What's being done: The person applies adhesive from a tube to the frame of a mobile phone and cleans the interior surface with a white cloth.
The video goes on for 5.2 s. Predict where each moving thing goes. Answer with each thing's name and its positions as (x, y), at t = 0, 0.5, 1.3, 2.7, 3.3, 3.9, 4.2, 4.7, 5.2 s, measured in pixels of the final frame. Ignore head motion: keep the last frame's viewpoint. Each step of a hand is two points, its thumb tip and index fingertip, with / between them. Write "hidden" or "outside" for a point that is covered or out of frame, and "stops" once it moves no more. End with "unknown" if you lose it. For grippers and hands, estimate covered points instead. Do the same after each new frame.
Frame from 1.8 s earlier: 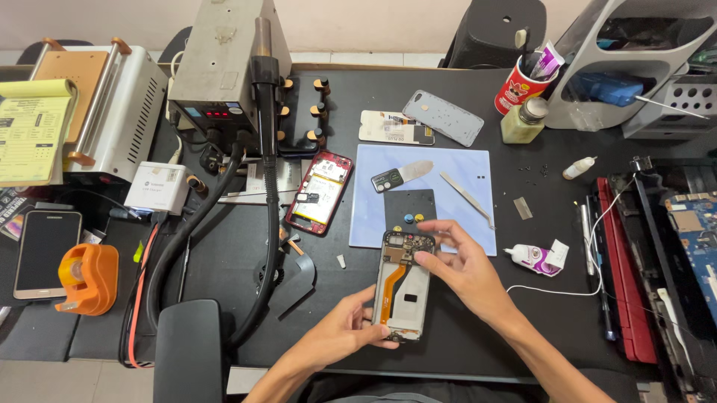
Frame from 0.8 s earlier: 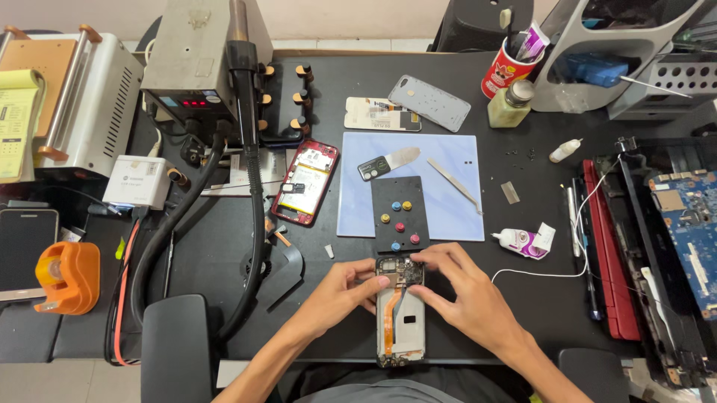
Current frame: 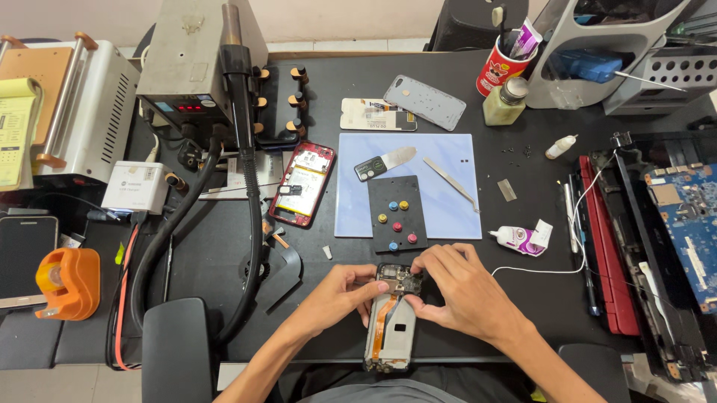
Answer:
opened phone frame with orange flex cable: (393, 318) (392, 306) (392, 297) (390, 297) (393, 297) (394, 294) (395, 297) (392, 295) (390, 293)
left hand: (386, 285)/(392, 293) (379, 276)/(389, 280) (388, 286)/(398, 272) (388, 283)/(399, 268) (389, 281)/(399, 268) (380, 269)/(397, 261) (381, 270)/(396, 265) (379, 272)/(393, 262) (376, 266)/(390, 259)
right hand: (411, 304)/(421, 273) (408, 286)/(408, 252) (409, 284)/(414, 284) (409, 280)/(413, 280) (410, 279)/(413, 277) (411, 272)/(412, 246) (401, 283)/(401, 267) (397, 289)/(401, 278) (400, 287)/(401, 277)

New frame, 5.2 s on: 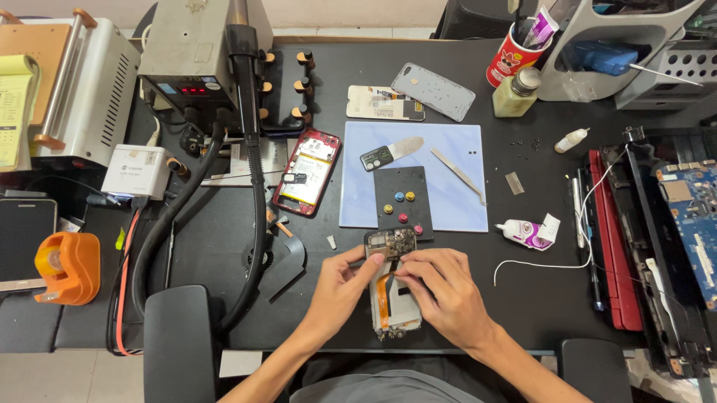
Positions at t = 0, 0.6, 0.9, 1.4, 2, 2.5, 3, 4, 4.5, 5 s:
left hand: (380, 258)/(394, 252) (386, 265)/(398, 254) (382, 264)/(395, 249) (387, 270)/(395, 264) (390, 273)/(397, 270) (396, 276)/(397, 269) (387, 272)/(392, 256) (391, 275)/(400, 252) (394, 280)/(404, 261) (397, 280)/(406, 263)
right hand: (404, 280)/(405, 270) (409, 270)/(412, 255) (410, 279)/(408, 265) (403, 277)/(407, 270) (406, 279)/(407, 276) (401, 281)/(405, 276) (409, 279)/(420, 268) (422, 260)/(419, 237) (399, 278)/(396, 259) (407, 270)/(398, 258)

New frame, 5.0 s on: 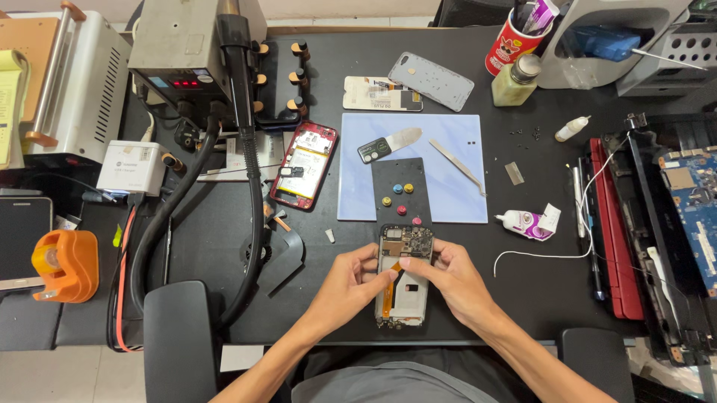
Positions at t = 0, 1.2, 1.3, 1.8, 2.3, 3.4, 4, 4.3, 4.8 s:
opened phone frame with orange flex cable: (403, 276) (413, 265) (406, 260) (412, 280) (401, 242) (369, 233) (377, 203) (392, 212) (389, 210)
small black phone speaker module: (291, 171) (291, 171) (291, 171) (291, 171) (291, 171) (286, 169) (396, 244) (388, 249) (368, 253)
left hand: (395, 274)/(404, 256) (402, 298)/(406, 260) (396, 294)/(400, 252) (384, 296)/(403, 269) (356, 257)/(371, 244) (341, 243)/(351, 230) (345, 232)/(355, 221) (360, 242)/(369, 233) (360, 243)/(366, 231)
right hand: (405, 263)/(396, 252) (414, 252)/(407, 238) (415, 252)/(413, 230) (441, 240)/(428, 226) (445, 214)/(436, 202) (282, 176)/(288, 165) (401, 253)/(399, 241) (394, 260)/(387, 239) (372, 272)/(369, 247)

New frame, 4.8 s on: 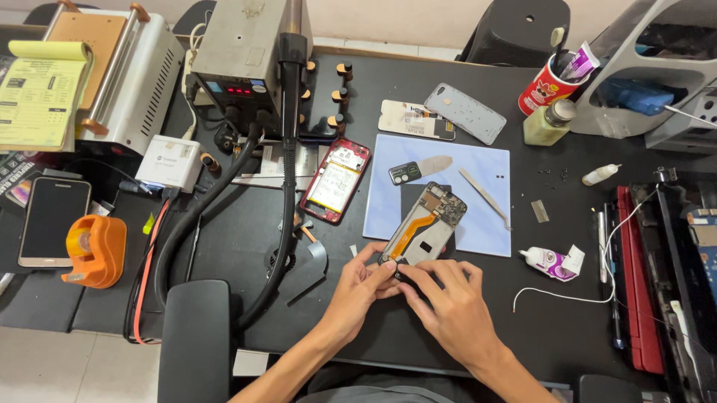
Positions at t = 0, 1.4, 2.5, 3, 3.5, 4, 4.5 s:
opened phone frame with orange flex cable: (423, 234) (423, 235) (429, 349) (431, 329) (429, 335) (431, 333) (387, 315)
small black phone speaker module: (401, 275) (404, 279) (408, 293) (420, 286) (419, 292) (423, 286) (398, 271)
left hand: (392, 263)/(398, 252) (395, 271)/(395, 255) (419, 299)/(424, 296) (412, 293)/(415, 296) (414, 298)/(416, 301) (420, 299)/(421, 298) (399, 275)/(394, 274)
right hand: (405, 294)/(406, 270) (437, 286)/(444, 257) (434, 304)/(432, 295) (443, 293)/(444, 287) (432, 306)/(431, 286) (438, 294)/(435, 292) (434, 305)/(441, 286)

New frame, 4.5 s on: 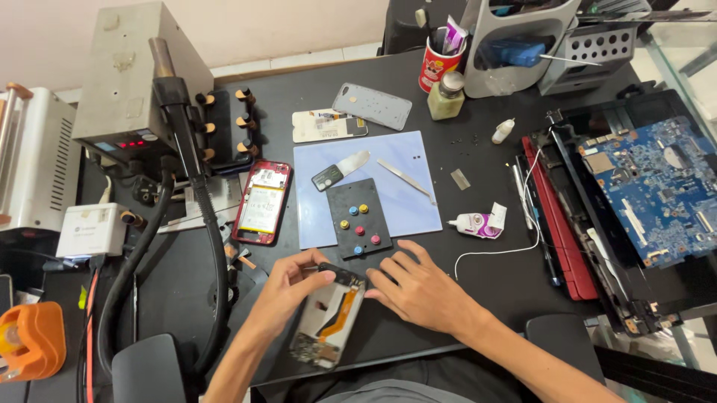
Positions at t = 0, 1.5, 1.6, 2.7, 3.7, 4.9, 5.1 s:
opened phone frame with orange flex cable: (328, 317) (367, 336) (359, 323) (352, 270) (341, 274) (329, 280) (328, 283)
small black phone speaker module: (335, 272) (406, 307) (399, 296) (353, 244) (345, 238) hidden hidden
black and silver precision screwdriver: hidden hidden hidden hidden (421, 86) (404, 116) (392, 189)
left hand: (332, 276)/(329, 276) (405, 318)/(393, 306) (391, 305)/(379, 295) (350, 244)/(348, 249) (343, 238)/(344, 242) (326, 233)/(342, 233) (331, 236)/(342, 232)
right hand: (370, 296)/(374, 275) (414, 304)/(399, 292) (405, 297)/(388, 284) (459, 31)/(459, 15) (422, 81)/(427, 75) (441, 102)/(437, 97) (423, 176)/(421, 169)

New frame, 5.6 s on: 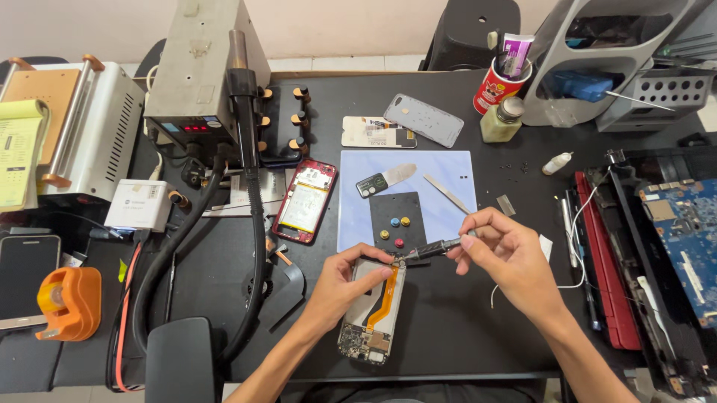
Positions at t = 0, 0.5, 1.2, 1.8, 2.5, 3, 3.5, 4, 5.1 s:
opened phone frame with orange flex cable: (373, 311) (369, 312) (369, 314) (373, 317) (372, 321) (373, 323) (370, 318) (371, 319) (355, 289)
small black phone speaker module: hidden hidden hidden (378, 266) (380, 268) (378, 270) (376, 265) (378, 267) (342, 245)
black and silver precision screwdriver: (435, 247) (424, 249) (413, 244) (414, 259) (407, 272) (407, 271) (405, 268) (407, 269) hidden
left hand: (387, 273)/(390, 263) (381, 264)/(386, 265) (371, 255)/(387, 257) (386, 271)/(390, 234) (388, 275)/(395, 242) (393, 275)/(397, 245) (388, 271)/(391, 244) (391, 274)/(395, 245) (352, 246)/(337, 239)
right hand: (464, 240)/(461, 236) (446, 250)/(445, 235) (423, 247)/(428, 229) (424, 268)/(426, 256) (401, 288)/(417, 269) (403, 281)/(416, 269) (403, 278)/(418, 267) (404, 275)/(417, 266) (432, 272)/(437, 256)

